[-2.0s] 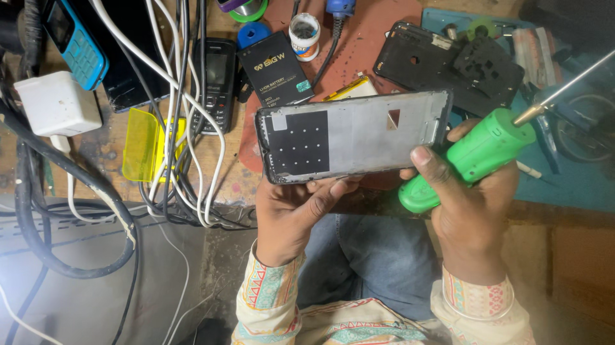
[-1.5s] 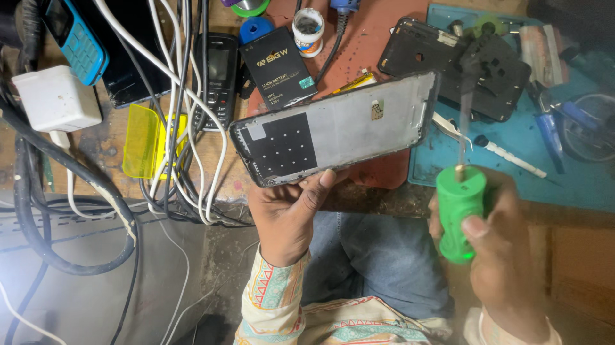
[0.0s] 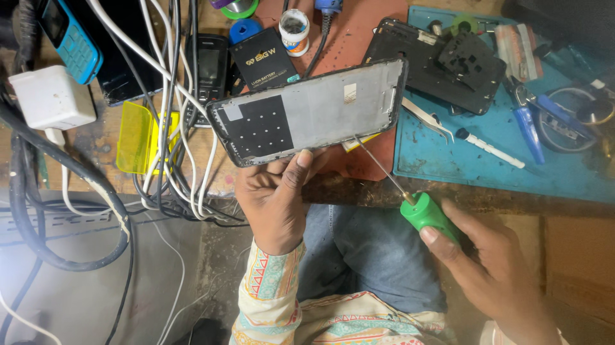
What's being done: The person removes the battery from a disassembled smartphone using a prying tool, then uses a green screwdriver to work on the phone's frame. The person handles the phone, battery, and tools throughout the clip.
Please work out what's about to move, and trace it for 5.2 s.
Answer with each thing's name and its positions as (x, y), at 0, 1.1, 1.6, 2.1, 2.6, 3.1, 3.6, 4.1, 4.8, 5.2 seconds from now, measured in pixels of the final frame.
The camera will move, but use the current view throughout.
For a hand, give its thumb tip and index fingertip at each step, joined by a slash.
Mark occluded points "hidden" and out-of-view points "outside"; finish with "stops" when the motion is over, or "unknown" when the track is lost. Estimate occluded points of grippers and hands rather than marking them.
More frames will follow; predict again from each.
gray and black smartphone frame: (309, 114) (314, 113) (317, 112) (321, 113) (334, 121) (335, 122) (338, 123) (345, 128) (335, 118) (322, 130)
green-handled electric screwdriver tool: (428, 218) (406, 221) (401, 220) (400, 219) (425, 212) (419, 211) (414, 211) (411, 211) (421, 210) (429, 218)
left hand: (303, 160)/(286, 136) (308, 159)/(295, 139) (309, 159)/(294, 139) (307, 162)/(298, 141) (312, 166)/(309, 151) (311, 169)/(306, 152) (313, 169)/(310, 154) (316, 173)/(318, 157) (295, 163)/(307, 139) (270, 153)/(292, 133)
right hand: (428, 236)/(441, 205) (407, 240)/(411, 203) (401, 237)/(408, 199) (400, 237)/(402, 199) (422, 231)/(423, 182) (417, 231)/(417, 182) (409, 230)/(408, 180) (409, 231)/(406, 180) (420, 226)/(418, 184) (424, 239)/(426, 191)

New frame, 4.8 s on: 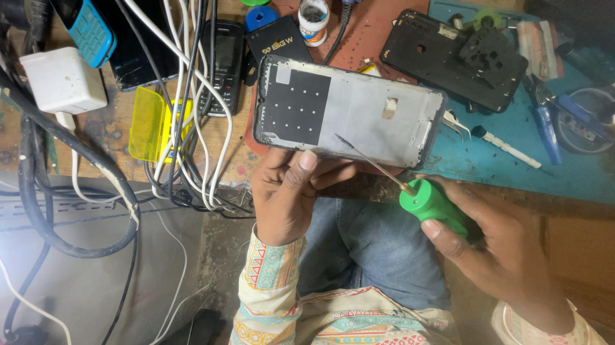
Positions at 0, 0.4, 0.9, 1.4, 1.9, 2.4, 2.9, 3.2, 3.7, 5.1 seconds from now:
gray and black smartphone frame: (348, 112) (333, 124) (341, 135) (332, 128) (325, 126) (321, 125) (322, 125) (329, 130) (344, 142) (401, 157)
green-handled electric screwdriver tool: (430, 208) (438, 217) (421, 216) (405, 253) (385, 250) (392, 255) (384, 241) (392, 236) (463, 232) (489, 278)
left hand: (305, 157)/(317, 133) (280, 146)/(302, 127) (276, 130)/(331, 95) (288, 138)/(346, 101) (284, 141)/(330, 97) (277, 137)/(323, 95) (280, 141)/(324, 95) (296, 162)/(338, 101) (291, 164)/(355, 120) (341, 176)/(363, 168)
right hand: (429, 224)/(429, 182) (432, 238)/(435, 190) (415, 229)/(423, 203) (404, 271)/(406, 222) (379, 261)/(380, 210) (383, 268)/(384, 218) (378, 255)/(380, 206) (382, 248)/(387, 198) (424, 235)/(446, 199) (426, 246)/(452, 260)

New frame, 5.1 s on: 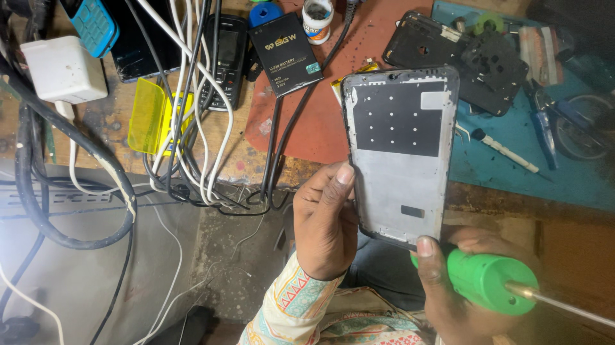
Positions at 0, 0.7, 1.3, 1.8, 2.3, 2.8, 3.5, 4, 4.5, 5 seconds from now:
gray and black smartphone frame: (400, 158) (395, 152) (396, 147) (431, 156) (420, 166) (409, 174) (422, 172) (423, 172) (404, 163) (403, 160)
green-handled electric screwdriver tool: (483, 281) (458, 217) (452, 213) (535, 289) (534, 311) (525, 309) (551, 270) (546, 269) (486, 250) (461, 244)
left hand: (340, 175)/(361, 168) (377, 195)/(376, 158) (394, 207)/(381, 166) (368, 181)/(375, 164) (367, 185)/(375, 171) (359, 186)/(366, 177) (359, 199)/(372, 188) (359, 199)/(374, 191) (344, 179)/(355, 171) (351, 177)/(364, 163)
right hand: (422, 247)/(448, 262) (436, 209)/(449, 188) (424, 203)/(440, 184) (465, 259)/(530, 256) (454, 261)/(520, 268) (451, 261)/(504, 270) (474, 258)/(541, 250) (470, 260)/(537, 243) (439, 244)/(472, 224) (416, 238)/(444, 222)

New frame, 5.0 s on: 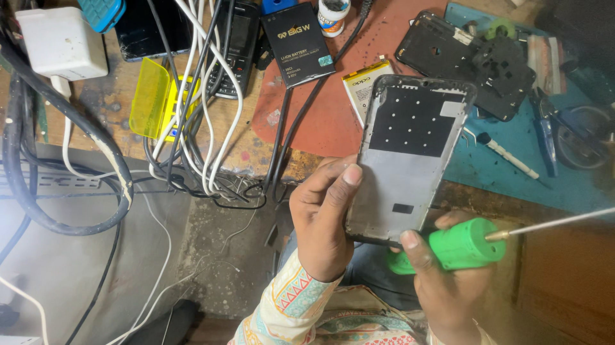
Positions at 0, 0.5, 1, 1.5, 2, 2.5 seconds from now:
gray and black smartphone frame: (405, 161) (398, 149) (398, 130) (372, 168) (359, 193) (361, 203)
green-handled electric screwdriver tool: (456, 246) (450, 229) (518, 187) (495, 190) (489, 231) (481, 250)
left hand: (354, 174)/(366, 161) (379, 192)/(375, 152) (376, 181)/(376, 146) (365, 177)/(360, 150) (383, 211)/(340, 187) (378, 231)/(334, 209)
right hand: (412, 239)/(441, 224) (414, 225)/(435, 204) (456, 169)/(505, 171) (426, 181)/(474, 167) (411, 211)/(474, 201) (407, 230)/(472, 219)

